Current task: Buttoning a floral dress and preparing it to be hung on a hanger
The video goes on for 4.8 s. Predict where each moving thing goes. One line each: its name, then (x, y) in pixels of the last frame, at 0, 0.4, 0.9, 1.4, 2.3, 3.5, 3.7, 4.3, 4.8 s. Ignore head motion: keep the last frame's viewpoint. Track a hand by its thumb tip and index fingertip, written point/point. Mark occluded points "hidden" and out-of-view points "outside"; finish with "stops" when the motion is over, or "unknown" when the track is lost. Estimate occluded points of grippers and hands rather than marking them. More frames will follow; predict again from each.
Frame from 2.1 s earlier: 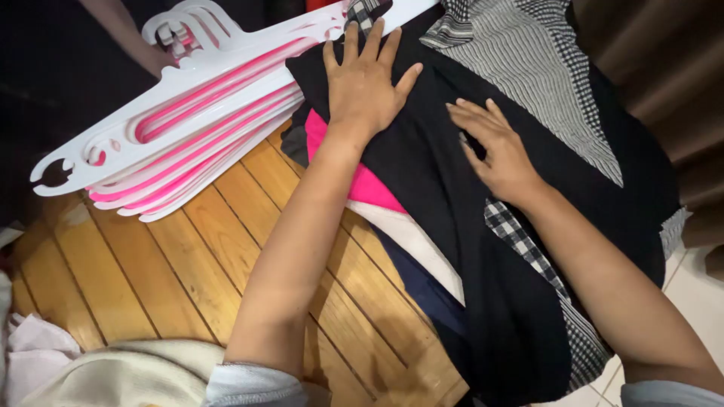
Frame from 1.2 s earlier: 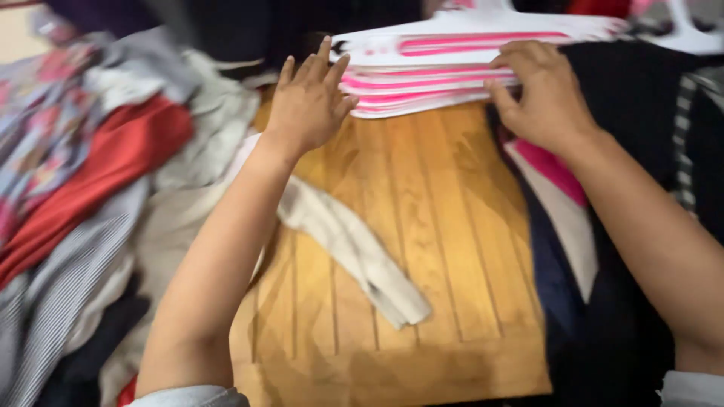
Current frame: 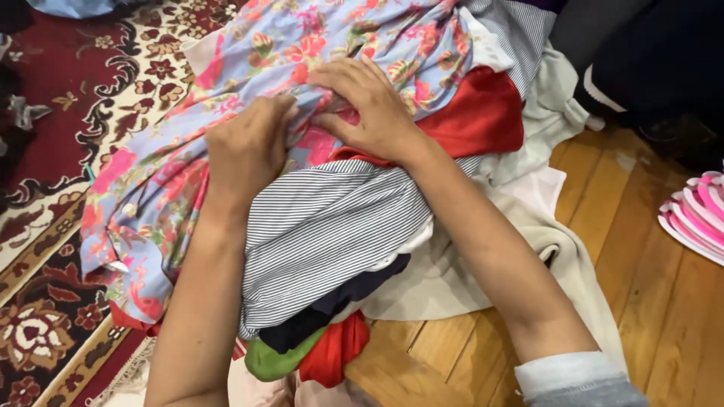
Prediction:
blue and pink floral dress: (260, 90) (289, 101) (420, 142) (528, 178) (668, 270) (589, 343) (642, 398) outside (658, 400)
beige knit sweater: (464, 266) (464, 266) (464, 266) (464, 266) (464, 266) (464, 266) (464, 266) (500, 288) (459, 227)
left hand: (290, 109)/(292, 103) (311, 149)/(304, 113) (197, 189)/(208, 135) (540, 244)/(544, 225) (648, 321)/(641, 302) (611, 228)/(620, 226) (702, 298)/(707, 304) (572, 229)/(537, 218) (467, 178)/(462, 182)
right hand: (316, 121)/(308, 80) (370, 112)/(361, 112) (518, 210)/(525, 224) outside (660, 398)/(706, 339) (680, 334)/(691, 334) outside (629, 280)/(618, 238) (680, 293)/(679, 286)

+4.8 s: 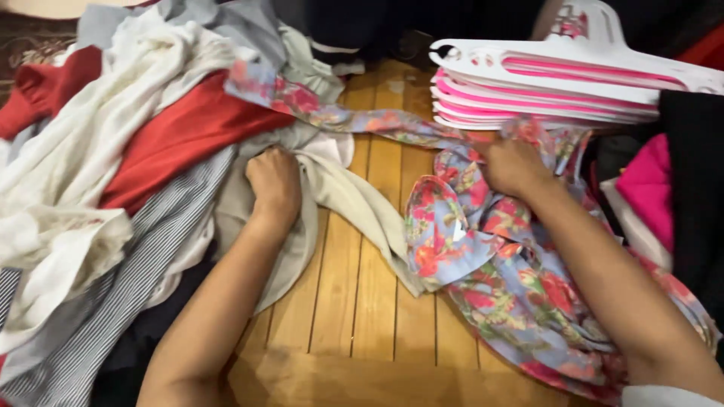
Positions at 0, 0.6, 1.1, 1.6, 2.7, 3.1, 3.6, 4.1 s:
blue and pink floral dress: (515, 254) (504, 251) (479, 179) (515, 178) (443, 201) (432, 241) (438, 241) (431, 212)
beige knit sweater: (288, 209) (237, 212) stops
left hand: (285, 164)/(285, 169) (459, 187)/(468, 179) (504, 290)/(511, 296) (425, 174)/(436, 156) (292, 125)/(300, 126) (273, 211)/(279, 215) (408, 214)/(403, 191) (414, 179)/(410, 158)
right hand: (480, 165)/(481, 160) (464, 132)/(468, 117) (540, 8)/(545, 8) outside (637, 267)/(650, 251) (569, 299)/(569, 282) (434, 193)/(430, 178) (433, 160)/(431, 152)

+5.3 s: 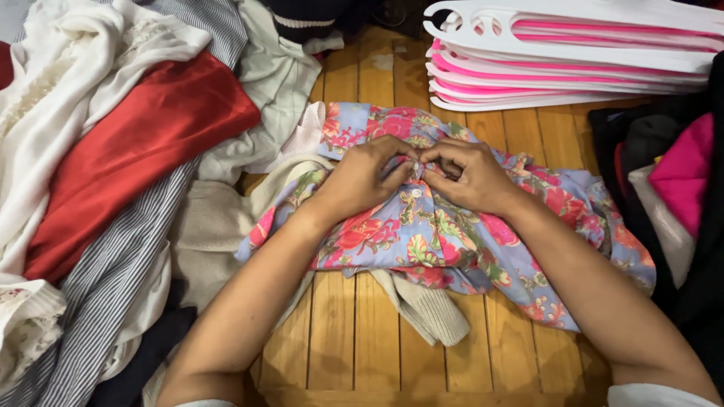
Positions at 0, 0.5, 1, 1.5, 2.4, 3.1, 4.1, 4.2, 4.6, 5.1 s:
blue and pink floral dress: (436, 220) (439, 223) (436, 218) (434, 223) (436, 219) (437, 219) (433, 187) (433, 188) (448, 213) (439, 187)
left hand: (412, 168)/(417, 156) (414, 171)/(420, 160) (407, 151)/(412, 138) (422, 160)/(428, 145) (419, 200)/(426, 186) (424, 184)/(428, 166) (332, 86)/(328, 81) (326, 101)/(335, 89) (449, 197)/(455, 177) (367, 127)/(336, 132)
right hand: (425, 172)/(417, 162) (425, 169)/(424, 160) (447, 138)/(449, 132) (439, 168)/(420, 137) (432, 190)/(424, 183) (432, 188)/(427, 182) (547, 58)/(563, 64) (538, 65)/(554, 69) (526, 99)/(544, 94) (573, 59)/(585, 59)

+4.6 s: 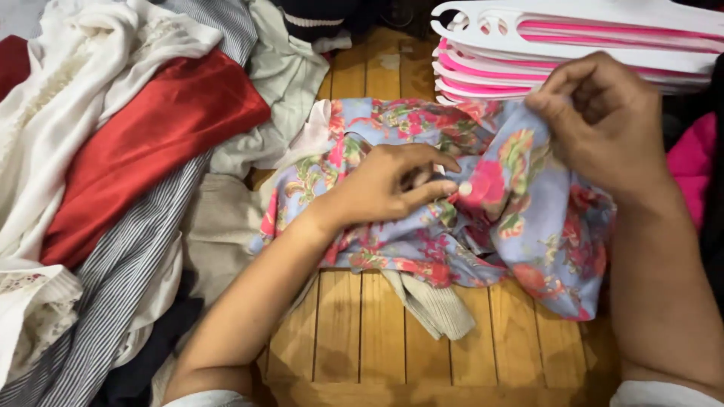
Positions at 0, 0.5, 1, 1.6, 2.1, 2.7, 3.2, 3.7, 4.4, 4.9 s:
blue and pink floral dress: (452, 209) (443, 185) (437, 198) (442, 210) (444, 222) (441, 218) (440, 215) (430, 198) (433, 197) (424, 198)
left hand: (455, 192)/(460, 173) (374, 125)/(343, 129) (431, 155)/(438, 127) (449, 191)/(455, 173) (445, 200)/(446, 195) (427, 162)/(434, 152) (426, 158)/(435, 148) (396, 111)/(400, 105) (327, 130)/(322, 140) (394, 117)/(398, 114)
right hand: (530, 98)/(548, 93) (576, 60)/(588, 60) (439, 172)/(425, 135) (484, 155)/(457, 173) (472, 188)/(458, 186) (445, 173)/(435, 172) (438, 163)/(438, 163) (539, 75)/(541, 79) (563, 92)/(562, 97) (488, 129)/(486, 122)

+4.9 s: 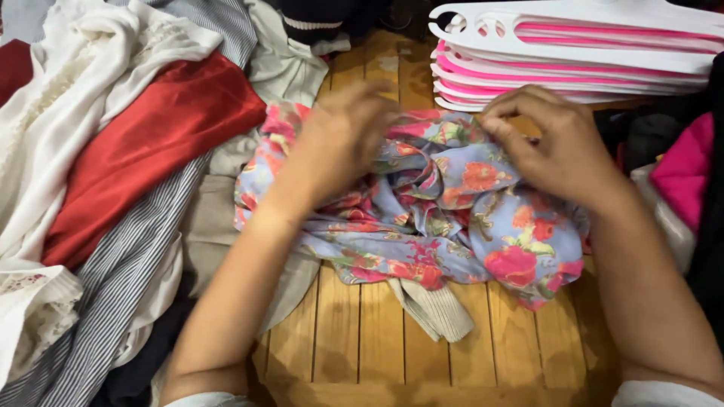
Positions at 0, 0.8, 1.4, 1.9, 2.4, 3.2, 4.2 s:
blue and pink floral dress: (424, 198) (430, 209) (433, 212) (415, 190) (440, 197) (429, 214) (429, 211)
left hand: (394, 117)/(397, 114) (416, 171)/(422, 162) (417, 158)/(425, 151) (364, 87)/(367, 81) (269, 71)/(273, 73) (406, 159)/(421, 137) (417, 152)/(422, 141)
right hand: (488, 128)/(486, 122) (447, 170)/(444, 167) (422, 164)/(421, 158) (512, 86)/(516, 88) unknown

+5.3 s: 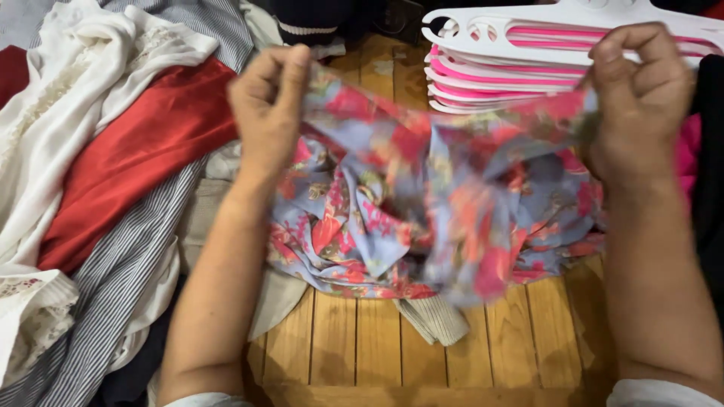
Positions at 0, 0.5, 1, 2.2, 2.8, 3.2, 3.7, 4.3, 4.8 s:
blue and pink floral dress: (436, 198) (423, 216) (424, 219) (428, 219) (425, 217) (444, 212) (469, 189) (434, 214) (451, 185)
left hand: (309, 57)/(317, 72) (309, 179)/(294, 169) (350, 161)/(356, 148) (364, 180)/(352, 186) (382, 148)/(381, 135) (421, 188)/(417, 125) (335, 110)/(325, 130) (307, 89)/(328, 66) (313, 88)/(300, 76)
right hand: (596, 52)/(603, 57) (517, 198)/(517, 192) (467, 187)/(456, 164) (479, 214)/(481, 214) (480, 145)/(479, 143) (562, 114)/(554, 78) (679, 121)/(695, 93) (450, 159)/(444, 96) (671, 38)/(656, 59)

